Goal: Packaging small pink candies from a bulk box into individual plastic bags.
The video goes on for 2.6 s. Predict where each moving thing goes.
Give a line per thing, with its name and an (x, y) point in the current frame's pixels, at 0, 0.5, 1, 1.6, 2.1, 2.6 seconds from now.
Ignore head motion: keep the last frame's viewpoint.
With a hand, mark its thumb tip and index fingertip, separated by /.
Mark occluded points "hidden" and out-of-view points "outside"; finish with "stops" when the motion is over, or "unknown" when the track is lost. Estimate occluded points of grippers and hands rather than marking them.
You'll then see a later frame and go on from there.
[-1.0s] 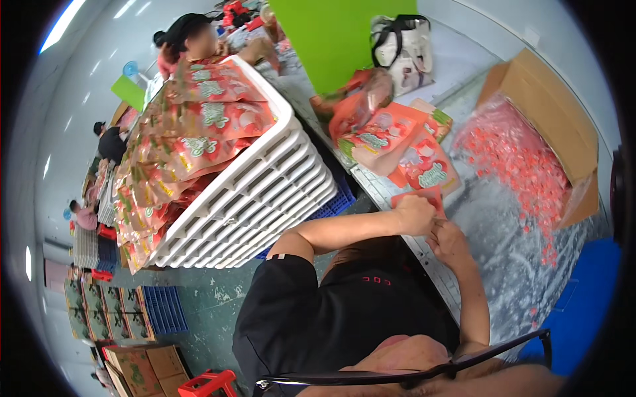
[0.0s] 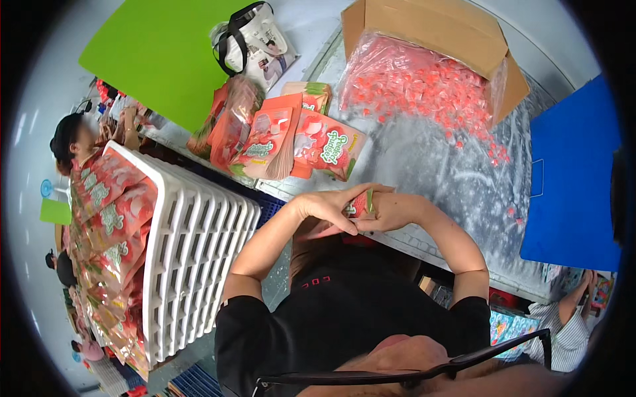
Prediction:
pink printed candy pouch: (352, 211) (332, 215) (337, 221) (330, 222) stops
handful of small pink candies: hidden (378, 101) (405, 154) (406, 156) (409, 163) (409, 164)
left hand: (356, 238)/(385, 186) (328, 227)/(338, 190) (333, 234)/(344, 195) (329, 236)/(337, 197) stops
right hand: (356, 228)/(362, 225) (360, 108)/(364, 94) (420, 152)/(423, 134) (411, 180)/(415, 161) (428, 170)/(425, 153) (430, 177)/(434, 165)

